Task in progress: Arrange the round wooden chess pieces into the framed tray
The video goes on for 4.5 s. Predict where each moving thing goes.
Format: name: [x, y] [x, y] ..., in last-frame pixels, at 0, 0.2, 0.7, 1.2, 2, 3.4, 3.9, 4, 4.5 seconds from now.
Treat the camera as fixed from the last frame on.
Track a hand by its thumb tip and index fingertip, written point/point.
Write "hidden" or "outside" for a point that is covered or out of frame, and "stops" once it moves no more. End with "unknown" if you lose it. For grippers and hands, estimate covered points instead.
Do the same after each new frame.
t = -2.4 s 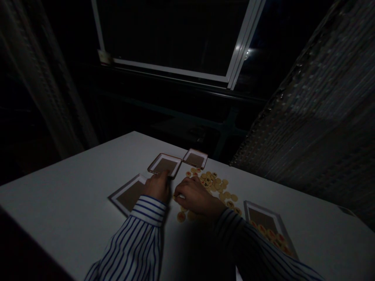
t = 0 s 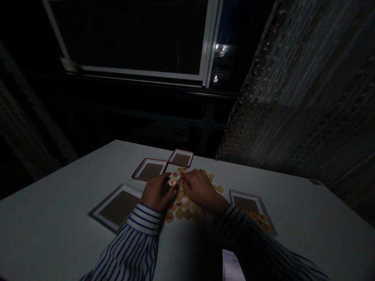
round wooden chess piece with red character: [172, 183] [173, 182] [181, 185] [197, 192] [231, 198] [249, 214] stops
left hand: [173, 185]/[171, 174] [173, 186]/[172, 175] [182, 189]/[181, 176] [198, 195]/[199, 185] [231, 201]/[233, 193] [249, 218]/[246, 213] [251, 219]/[247, 211] [251, 219]/[247, 212] [253, 214]/[248, 210]
right hand: [184, 182]/[182, 181] [186, 183]/[184, 182] [208, 186]/[203, 183] [231, 194]/[225, 190] [257, 202]/[250, 196] [256, 219]/[250, 216] [257, 215]/[251, 214] stops

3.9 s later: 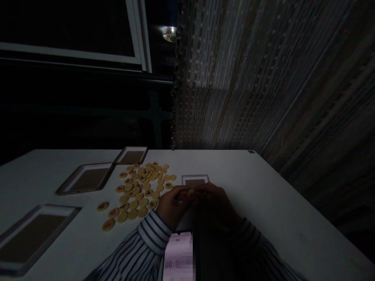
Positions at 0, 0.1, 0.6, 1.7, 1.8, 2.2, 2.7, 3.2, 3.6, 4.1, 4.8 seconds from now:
round wooden chess piece with red character: [191, 193] [191, 193] [190, 192] [191, 191] [191, 191] [191, 193] [193, 191] [205, 181] [206, 181] stops
left hand: [192, 197]/[191, 191] [192, 197]/[191, 191] [191, 193]/[191, 190] [191, 194]/[190, 188] [190, 193]/[190, 189] [190, 193]/[191, 189] [187, 191]/[188, 187] [187, 201]/[189, 194] stops
right hand: [195, 192]/[193, 193] [195, 193]/[193, 192] [195, 194]/[194, 192] [194, 192]/[189, 189] [193, 193]/[187, 190] [188, 198]/[185, 195] [194, 195]/[192, 190] [206, 184]/[205, 179] [206, 183]/[206, 181] stops

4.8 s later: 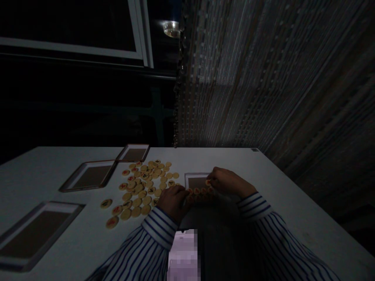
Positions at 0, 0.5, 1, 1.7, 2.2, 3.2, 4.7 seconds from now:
right hand: [211, 181]/[208, 180] [213, 182]/[208, 181] [213, 183]/[208, 182] [217, 191]/[208, 189] [217, 192]/[208, 189] [213, 184]/[207, 182] [213, 182]/[208, 180]

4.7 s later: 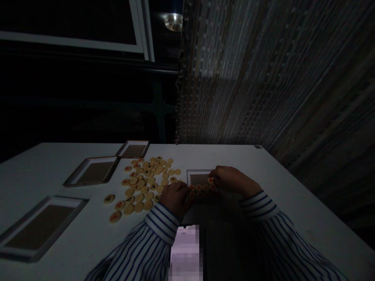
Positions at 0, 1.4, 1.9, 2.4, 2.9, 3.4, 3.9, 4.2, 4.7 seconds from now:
left hand: [192, 196]/[192, 189] [189, 190]/[190, 191] [184, 193]/[186, 193] [161, 201]/[164, 200] [103, 185]/[108, 186] [116, 198]/[118, 191] [123, 205]/[125, 197] [123, 202]/[125, 197] [124, 200]/[124, 195]
right hand: [215, 179]/[210, 177] [207, 180]/[210, 184] [212, 168]/[207, 164] [202, 173]/[196, 170] [168, 184]/[168, 185] [140, 195]/[142, 194] [133, 197]/[132, 194] stops

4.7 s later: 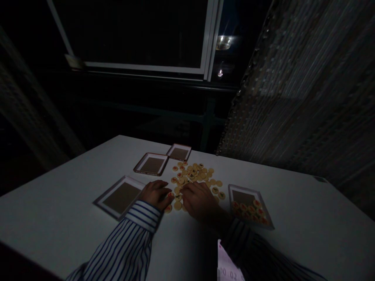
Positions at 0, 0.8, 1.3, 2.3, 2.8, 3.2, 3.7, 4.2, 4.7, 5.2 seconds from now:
round wooden chess piece with red character: [171, 195] [171, 194] [172, 189] [183, 191] [208, 196] [225, 190] [236, 189] [231, 190] [235, 193] [239, 195]
left hand: [172, 196]/[171, 192] [172, 197]/[171, 191] [175, 192]/[173, 187] [186, 192]/[184, 189] [211, 197]/[208, 194] [229, 192]/[225, 187] [240, 191]/[236, 187] [235, 193]/[230, 188] [237, 196]/[235, 192] [236, 194]/[235, 190]
right hand: [184, 197]/[180, 193] [184, 197]/[181, 193] [185, 196]/[182, 193] [217, 183]/[210, 178] [248, 182]/[239, 174] [253, 184]/[243, 176] [256, 183]/[246, 176] [252, 184]/[242, 177] [249, 188]/[240, 182] [244, 196]/[235, 191]

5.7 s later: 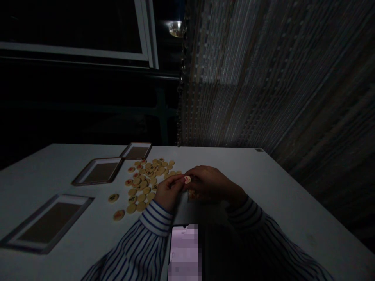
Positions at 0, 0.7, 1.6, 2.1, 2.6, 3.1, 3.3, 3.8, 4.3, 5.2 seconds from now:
round wooden chess piece with red character: [187, 180] [189, 180] [200, 171] [202, 171] [203, 172] [204, 173] [205, 175] [204, 178] [204, 179] [204, 181]
left hand: [187, 179]/[186, 176] [188, 179]/[188, 178] [193, 198]/[190, 184] [192, 202]/[189, 185] [192, 201]/[188, 184] [191, 201]/[189, 184] stops
right hand: [188, 184]/[185, 177] [189, 184]/[187, 179] [202, 174]/[198, 169] [204, 174]/[202, 169] [205, 175]/[203, 170] [206, 176]/[204, 172] [206, 177]/[205, 174] [206, 179]/[206, 179] stops

